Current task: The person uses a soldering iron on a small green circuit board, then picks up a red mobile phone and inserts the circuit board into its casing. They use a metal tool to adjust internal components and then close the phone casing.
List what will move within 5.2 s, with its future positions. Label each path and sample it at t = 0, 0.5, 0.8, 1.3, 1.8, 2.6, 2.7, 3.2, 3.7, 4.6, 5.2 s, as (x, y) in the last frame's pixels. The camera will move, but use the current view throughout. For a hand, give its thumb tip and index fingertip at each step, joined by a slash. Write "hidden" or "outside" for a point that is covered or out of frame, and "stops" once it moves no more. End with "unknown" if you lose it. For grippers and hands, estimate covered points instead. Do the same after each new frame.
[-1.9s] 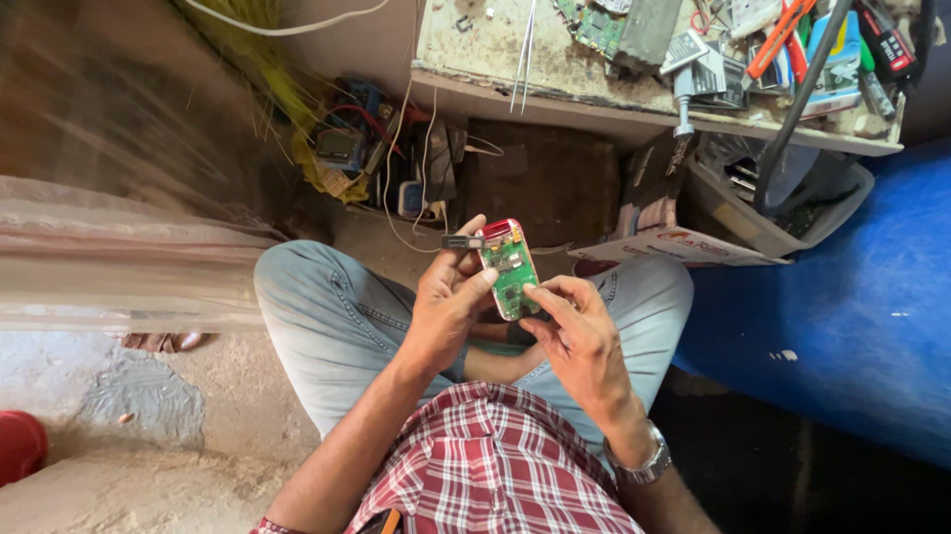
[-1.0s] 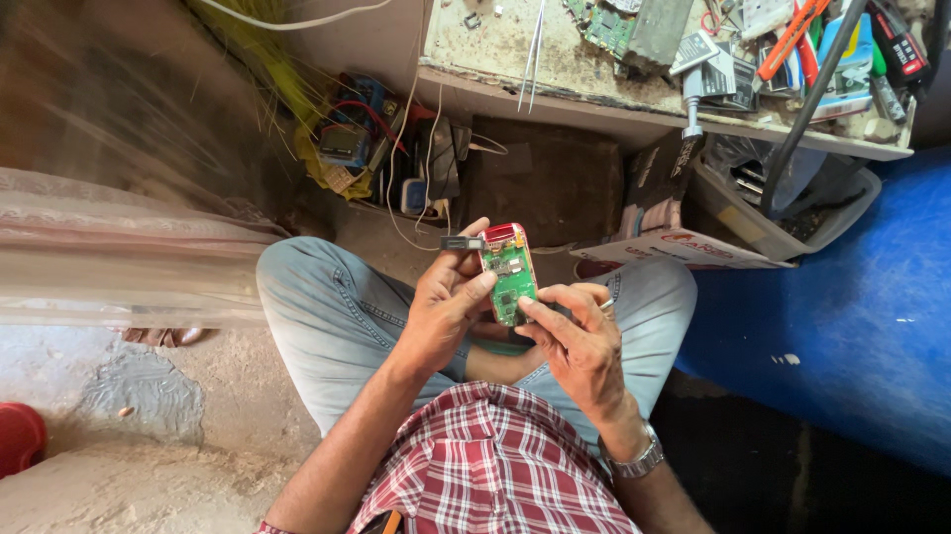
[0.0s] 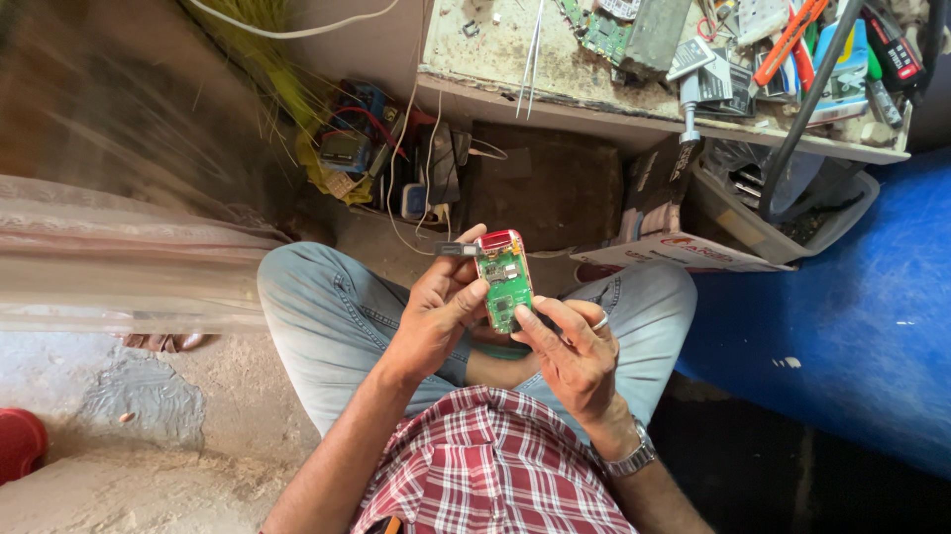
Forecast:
red phone with exposed green circuit board: (504, 282) (501, 285) (499, 286) (494, 289) (496, 292) (491, 285) (491, 284) (489, 284) (483, 280) (481, 290) (478, 303)
left hand: (483, 284)/(482, 229) (480, 284)/(481, 232) (482, 287)/(481, 233) (486, 285)/(478, 235) (486, 289)/(480, 241) (478, 280)/(468, 236) (479, 281)/(469, 236) (477, 276)/(470, 229) (479, 275)/(481, 241) (469, 286)/(461, 228) (470, 299)/(470, 244)
right hand: (519, 330)/(519, 308) (519, 330)/(517, 309) (517, 335)/(516, 310) (518, 324)/(530, 289) (523, 308)/(517, 299) (511, 332)/(509, 285) (512, 331)/(510, 285) (514, 327)/(508, 289) (496, 336)/(509, 293) (497, 339)/(498, 322) (490, 347)/(488, 327)

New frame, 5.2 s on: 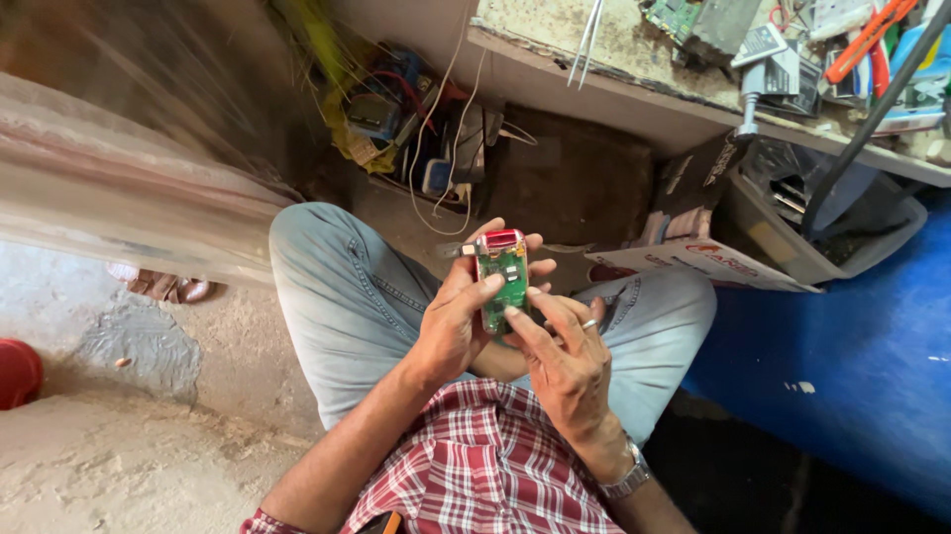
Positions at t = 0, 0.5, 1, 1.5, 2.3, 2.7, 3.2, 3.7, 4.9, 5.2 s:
red phone with exposed green circuit board: (504, 282) (499, 280) (492, 275) (490, 276) (489, 286) (488, 284) (488, 282) (487, 282) (489, 270) (489, 268)
left hand: (497, 276)/(500, 220) (499, 281)/(499, 222) (500, 269)/(499, 223) (501, 267)/(498, 226) (496, 279)/(507, 235) (499, 287)/(499, 223) (487, 274)/(493, 221) (490, 272)/(495, 223) (486, 256)/(508, 244) (490, 254)/(507, 238)
right hand: (510, 329)/(512, 307) (504, 332)/(510, 304) (511, 327)/(504, 304) (508, 332)/(502, 301) (488, 338)/(496, 315) (501, 332)/(499, 315) (506, 328)/(503, 311) (507, 331)/(506, 311) (505, 317)/(502, 308) (505, 317)/(500, 303)

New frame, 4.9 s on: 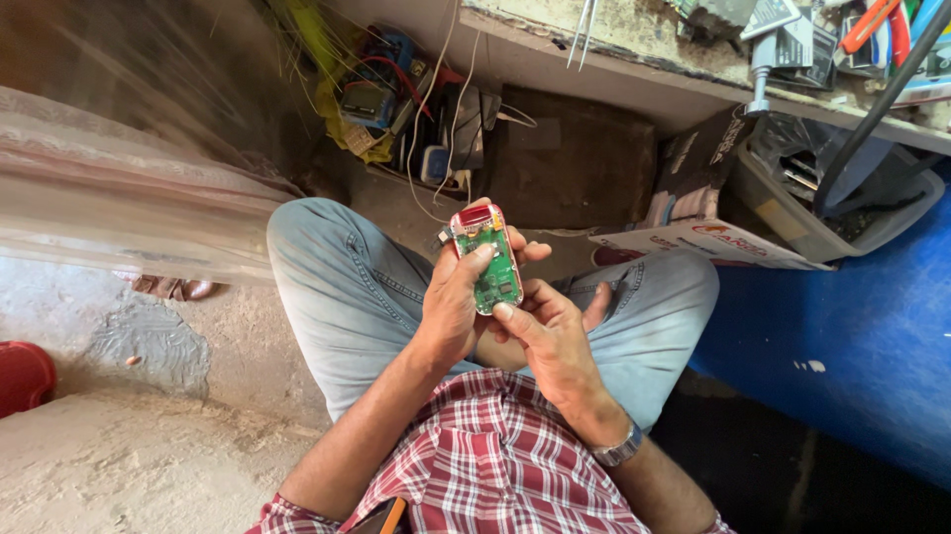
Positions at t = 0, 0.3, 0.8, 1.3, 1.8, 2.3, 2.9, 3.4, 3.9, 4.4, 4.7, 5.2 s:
red phone with exposed green circuit board: (487, 260) (487, 258) (485, 258) (486, 258) (485, 259) (478, 255) (478, 256) (478, 257) (482, 256) (481, 259) (471, 258) (509, 268)
left hand: (484, 245)/(505, 233) (487, 244)/(505, 226) (490, 245)/(510, 242) (493, 245)/(512, 242) (490, 249)/(514, 240) (480, 243)/(502, 234) (478, 242)/(496, 233) (476, 241)/(492, 231) (485, 243)/(499, 233) (485, 247)/(499, 235) (474, 247)/(487, 230) (490, 340)/(496, 310)
right hand: (505, 307)/(501, 298) (504, 307)/(499, 294) (509, 307)/(498, 299) (512, 304)/(502, 300) (512, 309)/(498, 295) (513, 315)/(498, 293) (522, 307)/(499, 290) (512, 306)/(496, 291) (512, 304)/(504, 294) (508, 304)/(503, 297) (507, 304)/(497, 291) (551, 281)/(536, 267)

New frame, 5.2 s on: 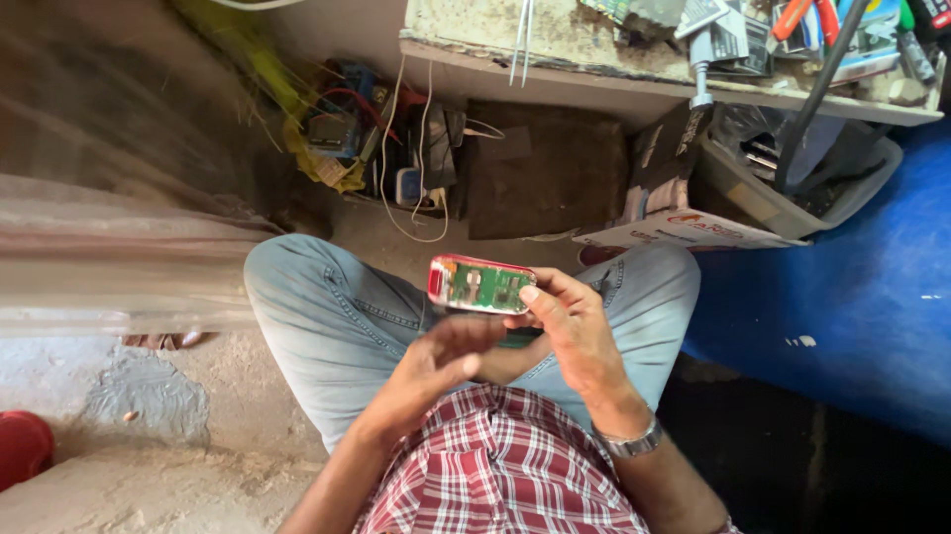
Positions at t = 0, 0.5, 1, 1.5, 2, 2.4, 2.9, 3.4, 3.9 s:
red phone with exposed green circuit board: (483, 285) (471, 336) (480, 334) (483, 332) (482, 334) (474, 340) (472, 338) (473, 335) (476, 307)
left hand: (472, 358)/(478, 327) (474, 329)/(481, 319) (483, 336)/(486, 317) (479, 330)/(484, 315) (478, 330)/(483, 314) (468, 319)/(478, 312) (468, 318)/(479, 309) (474, 323)/(475, 307) (402, 320)/(421, 285)
right hand: (525, 293)/(510, 280) (506, 323)/(492, 301) (506, 337)/(497, 313) (505, 335)/(495, 305) (501, 328)/(493, 309) (525, 300)/(493, 298) (504, 314)/(486, 300) (507, 308)/(492, 303) (523, 293)/(511, 288)

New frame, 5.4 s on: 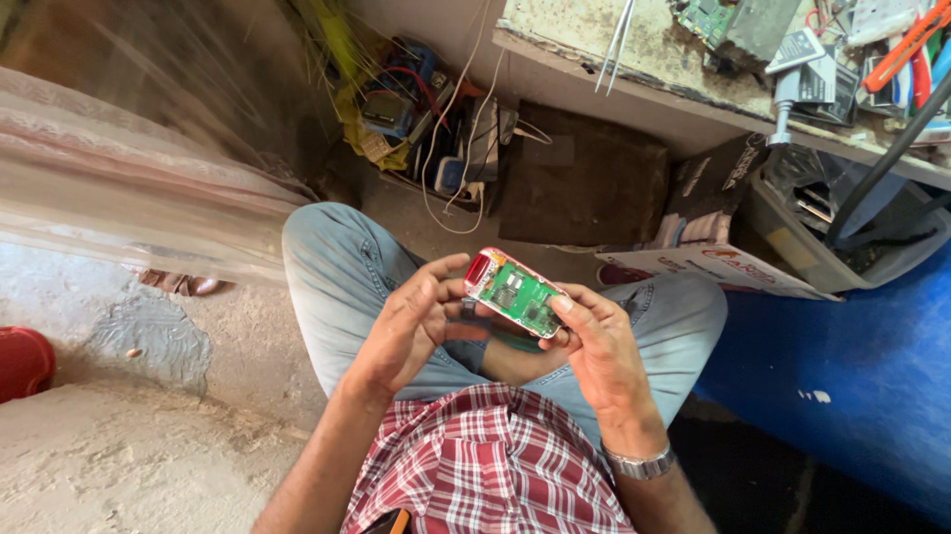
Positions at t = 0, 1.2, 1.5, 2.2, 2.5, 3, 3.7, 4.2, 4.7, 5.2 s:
red phone with exposed green circuit board: (516, 294) (503, 297) (504, 296) (505, 324) (493, 321) (492, 314) (493, 320) stops
metal tweezers: (618, 37) (618, 37) (618, 37) (618, 37) (657, 37) (585, 255) (570, 262) stops
left hand: (431, 279)/(467, 254) (499, 283)/(490, 237) (500, 297)/(474, 217) (499, 314)/(493, 267) (488, 316)/(479, 267) (489, 311)/(479, 262) (489, 317)/(482, 265) stops
right hand: (562, 300)/(544, 291) (540, 325)/(531, 307) (534, 329)/(525, 311) (626, 32)/(658, 41) (653, 57)/(651, 94) (567, 263)/(567, 249) (552, 269)/(554, 256) stops

